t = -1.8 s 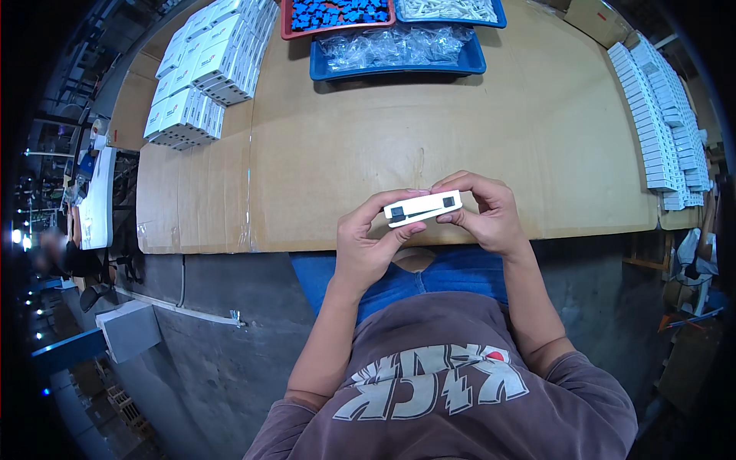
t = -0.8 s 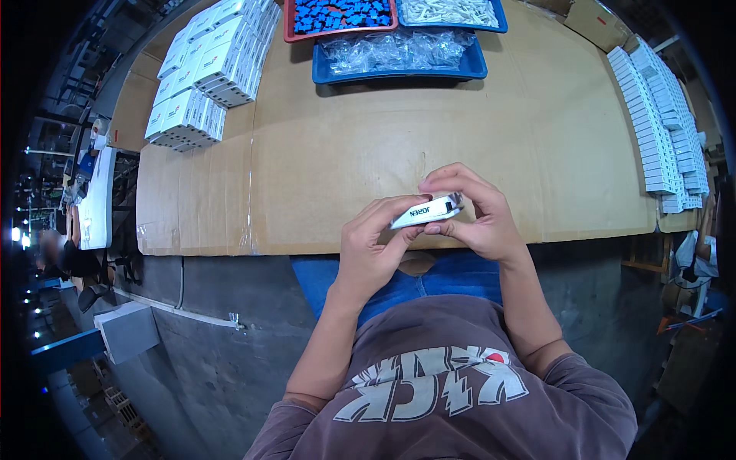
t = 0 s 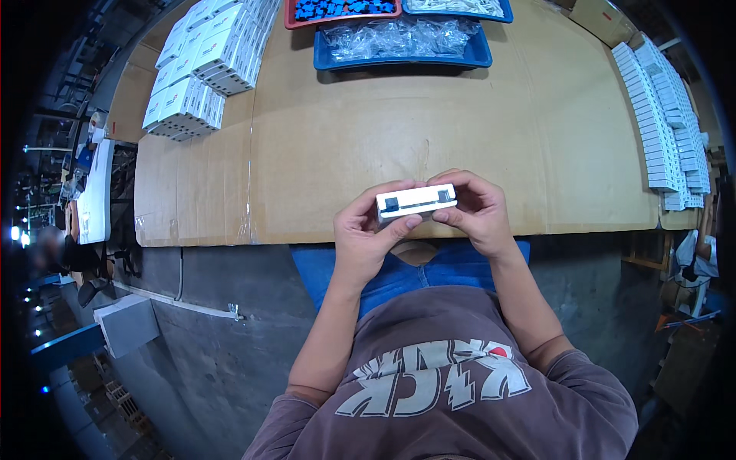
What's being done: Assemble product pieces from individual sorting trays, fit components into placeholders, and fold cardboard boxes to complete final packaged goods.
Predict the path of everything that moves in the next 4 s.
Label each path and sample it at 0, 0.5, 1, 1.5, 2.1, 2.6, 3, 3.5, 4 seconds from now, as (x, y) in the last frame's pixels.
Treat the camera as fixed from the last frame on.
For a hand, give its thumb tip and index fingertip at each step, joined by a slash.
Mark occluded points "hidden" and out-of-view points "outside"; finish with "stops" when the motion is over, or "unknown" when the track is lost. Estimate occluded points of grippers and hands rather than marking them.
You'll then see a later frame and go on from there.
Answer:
white plastic terminal box with logo: (416, 202) (418, 220) (425, 222) (432, 216) (419, 224) (424, 222) (431, 211) (428, 176) (417, 189)
left hand: (418, 218)/(404, 181) (418, 240)/(407, 201) (424, 244)/(420, 205) (428, 240)/(418, 201) (433, 238)/(416, 196) (430, 238)/(416, 202) (421, 234)/(405, 194) (410, 189)/(394, 160) (413, 207)/(402, 184)
right hand: (433, 218)/(431, 185) (433, 235)/(437, 204) (442, 238)/(446, 204) (448, 233)/(451, 196) (424, 243)/(424, 211) (426, 243)/(427, 213) (446, 236)/(447, 200) (446, 202)/(453, 171) (428, 211)/(437, 190)

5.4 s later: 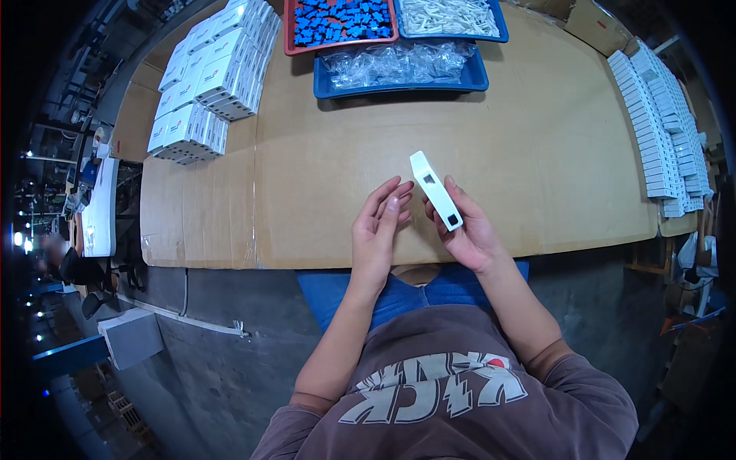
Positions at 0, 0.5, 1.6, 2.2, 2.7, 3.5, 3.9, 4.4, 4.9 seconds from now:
white plastic terminal box with logo: (436, 192) (434, 198) (581, 155) (658, 91) (653, 86) (636, 88) hidden hidden hidden
left hand: (391, 196)/(398, 180) (417, 195)/(423, 185) (428, 223)/(424, 208) (426, 233)/(425, 219) (430, 236)/(430, 224) (450, 231)/(447, 218) (454, 226)/(451, 216) (344, 237)/(338, 225) (258, 205)/(239, 200)
right hand: (456, 180)/(432, 179) (451, 196)/(420, 204) (598, 159)/(585, 149) (656, 89)/(659, 101) (643, 74)/(655, 88) (633, 89)/(633, 82) (558, 160)/(554, 150) (440, 222)/(437, 212) (272, 7)/(286, 5)

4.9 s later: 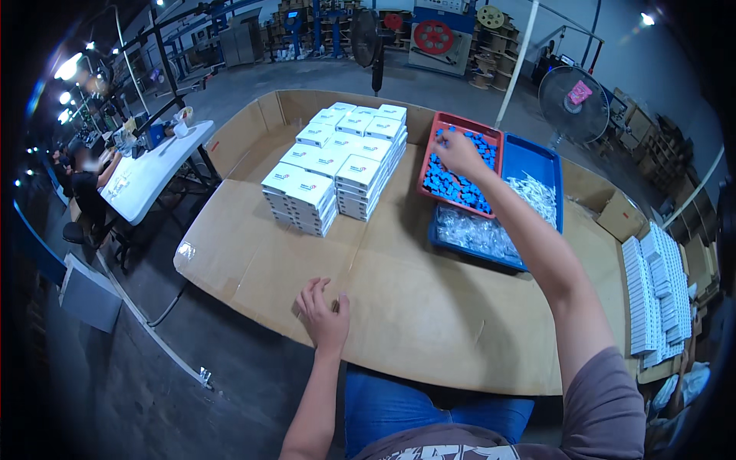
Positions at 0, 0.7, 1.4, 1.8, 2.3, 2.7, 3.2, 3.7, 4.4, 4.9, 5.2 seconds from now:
white plastic terminal box with logo: (392, 112) (399, 112) (444, 126) (514, 269) (515, 324) (499, 331) (493, 335) (494, 331) (492, 336) stops
left hand: (341, 297)/(327, 284) (358, 302)/(333, 281) (347, 301)/(331, 284) (455, 281)/(455, 269) (490, 315)/(510, 319) (479, 317)/(494, 318) (474, 325)/(487, 323) (492, 341)/(471, 306) (477, 321)/(484, 326) (478, 324)/(485, 330) (479, 327)/(486, 332)
right hand: (431, 147)/(437, 150) (395, 110)/(410, 118) (460, 141)/(460, 125) (521, 278)/(520, 256) (494, 346)/(508, 302) (478, 354)/(492, 314) (481, 363)/(486, 319) (508, 333)/(495, 308) (492, 356)/(492, 316) (479, 362)/(487, 321) (490, 363)/(490, 321)

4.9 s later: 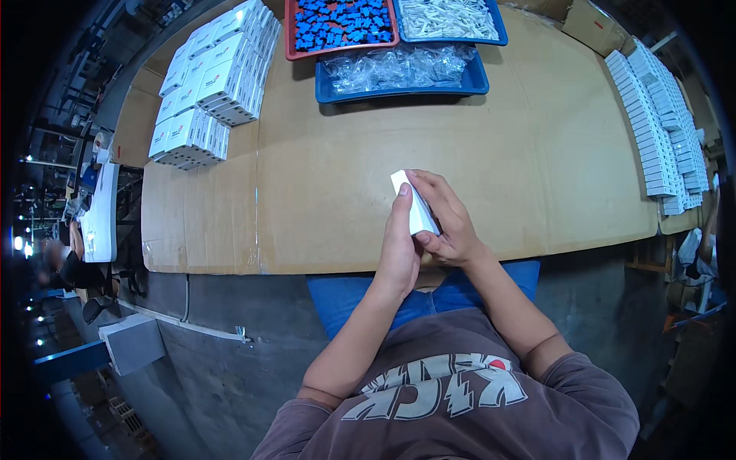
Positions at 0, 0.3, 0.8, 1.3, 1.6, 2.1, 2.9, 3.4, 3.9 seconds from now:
white plastic terminal box with logo: (415, 204) (418, 201) (416, 203) (413, 207) (406, 201) (400, 203) (414, 211) (413, 216) (397, 202)
left hand: (398, 186)/(425, 186) (403, 188)/(429, 188) (403, 191)/(427, 194) (398, 193)/(424, 200) (400, 188)/(412, 181) (377, 190)/(415, 183) (414, 220)/(402, 190) (404, 230)/(392, 198) (413, 223)/(368, 170)
right hand: (413, 239)/(411, 176) (427, 238)/(418, 176) (432, 234)/(418, 179) (439, 232)/(415, 182) (444, 218)/(414, 172) (417, 227)/(416, 180) (425, 224)/(426, 198) (436, 227)/(427, 206) (429, 226)/(421, 190)

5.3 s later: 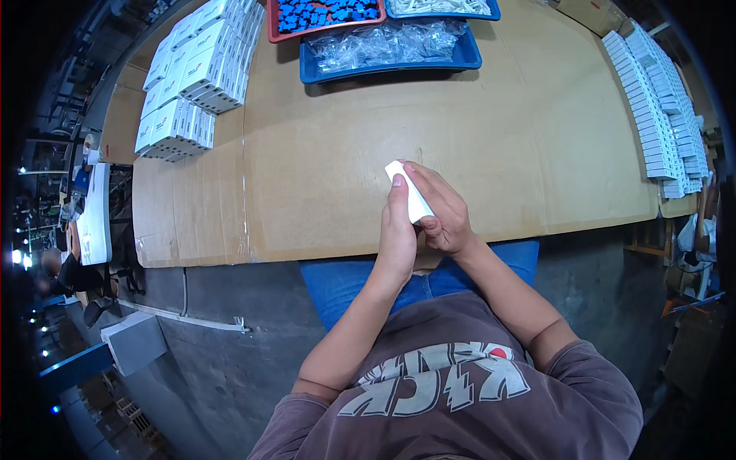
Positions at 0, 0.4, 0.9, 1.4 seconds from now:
white plastic terminal box with logo: (409, 192) (407, 194) (406, 194) (389, 189)
left hand: (395, 176)/(423, 180) (392, 179)/(420, 183) (391, 177)/(418, 179) (383, 176)/(378, 158)
right hand: (421, 223)/(410, 167) (425, 221)/(407, 169) (434, 215)/(403, 167) (401, 207)/(398, 175)

